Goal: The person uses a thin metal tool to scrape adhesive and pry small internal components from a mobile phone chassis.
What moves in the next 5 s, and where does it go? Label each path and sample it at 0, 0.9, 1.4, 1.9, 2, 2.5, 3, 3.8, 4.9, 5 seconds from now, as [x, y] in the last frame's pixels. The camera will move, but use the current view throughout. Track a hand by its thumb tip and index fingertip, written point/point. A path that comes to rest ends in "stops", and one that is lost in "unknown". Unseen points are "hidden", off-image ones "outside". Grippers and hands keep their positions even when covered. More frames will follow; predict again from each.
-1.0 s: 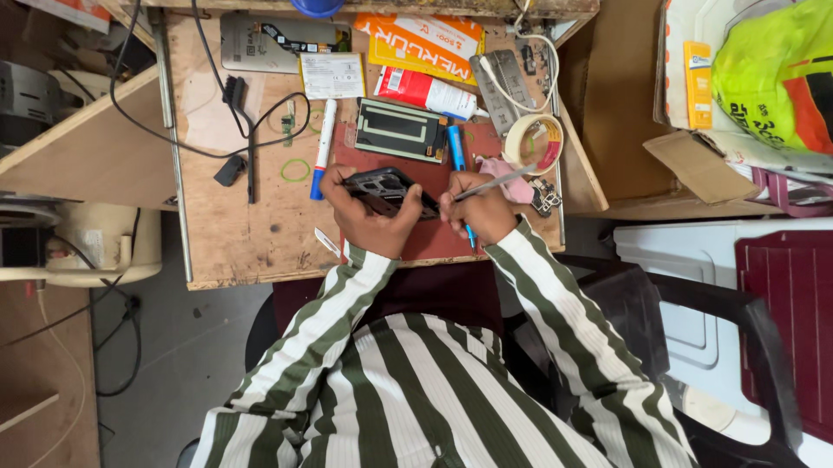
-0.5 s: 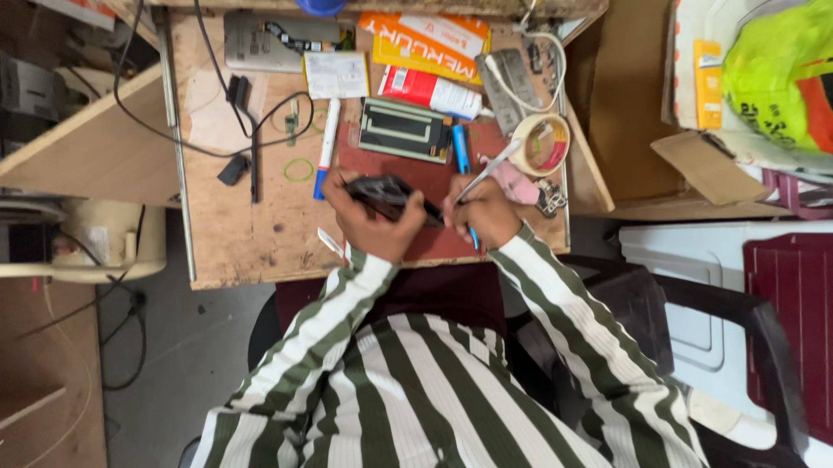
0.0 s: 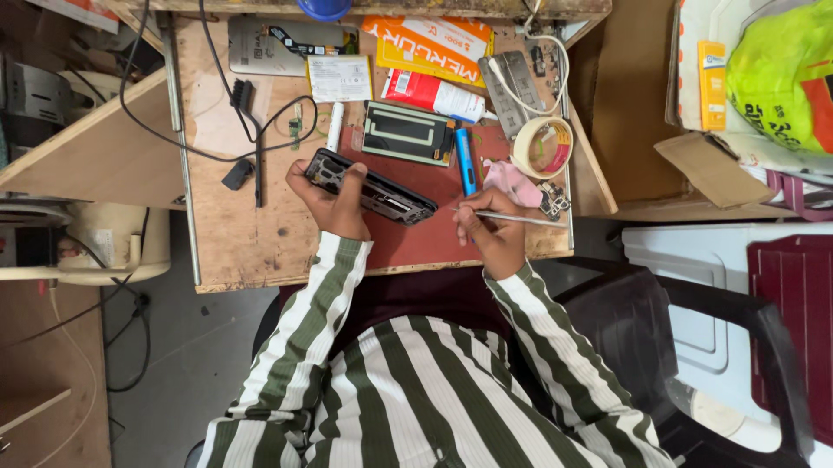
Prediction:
black phone chassis: [371, 187] [376, 189] [377, 187] [379, 194] [380, 194] [394, 192] [397, 201] [399, 208] [394, 218] [395, 217]
thin metal tool: [508, 217] [475, 259] [480, 279] [508, 239] [511, 241] [491, 250] [482, 273] [464, 278] [455, 278] [456, 278]
left hand: [358, 166]/[315, 160] [334, 161]/[359, 151] [325, 159]/[344, 167] [328, 163]/[355, 172] [332, 165]/[358, 176] [389, 187]/[351, 154] [400, 200]/[365, 158] [397, 212]/[366, 162] [387, 222]/[362, 175] [390, 220]/[363, 174]
right hand: [464, 209]/[469, 213] [439, 233]/[445, 230] [439, 236]/[451, 239] [451, 227]/[460, 238] [452, 230]/[461, 239] [430, 230]/[431, 206] [433, 239]/[431, 223] [435, 233]/[435, 221] [428, 239]/[428, 227] [432, 240]/[428, 225]

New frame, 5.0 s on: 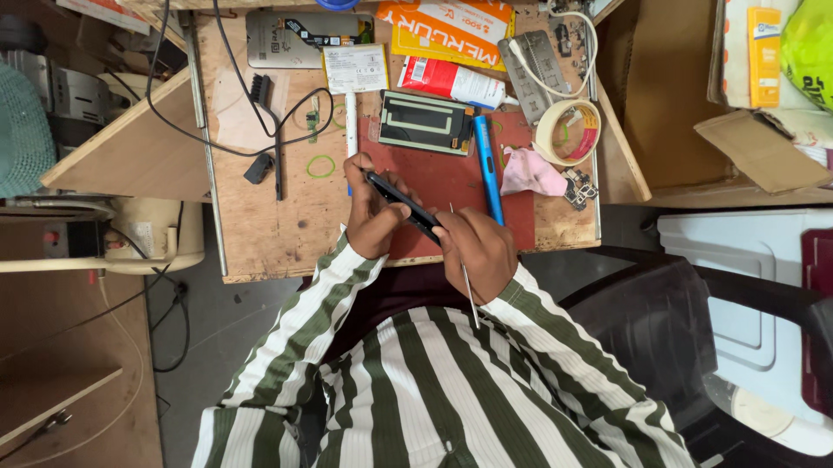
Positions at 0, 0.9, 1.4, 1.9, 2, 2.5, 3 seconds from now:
black phone chassis: [405, 207] [431, 208] [424, 219] [423, 222] [424, 221] [433, 221] [414, 225]
thin metal tool: [465, 268] [522, 245] [499, 258] [493, 260] [497, 260] [517, 263] [511, 260]
left hand: [401, 210]/[375, 164] [381, 202]/[387, 155] [380, 185]/[389, 172] [380, 186]/[385, 176] [386, 188]/[389, 166] [401, 216]/[396, 150] [352, 184]/[439, 175]
right hand: [440, 229]/[436, 214] [476, 210]/[470, 208] [466, 229]/[467, 224] [463, 235]/[465, 230] [467, 231]/[468, 228] [479, 226]/[462, 219] [464, 237]/[450, 220]

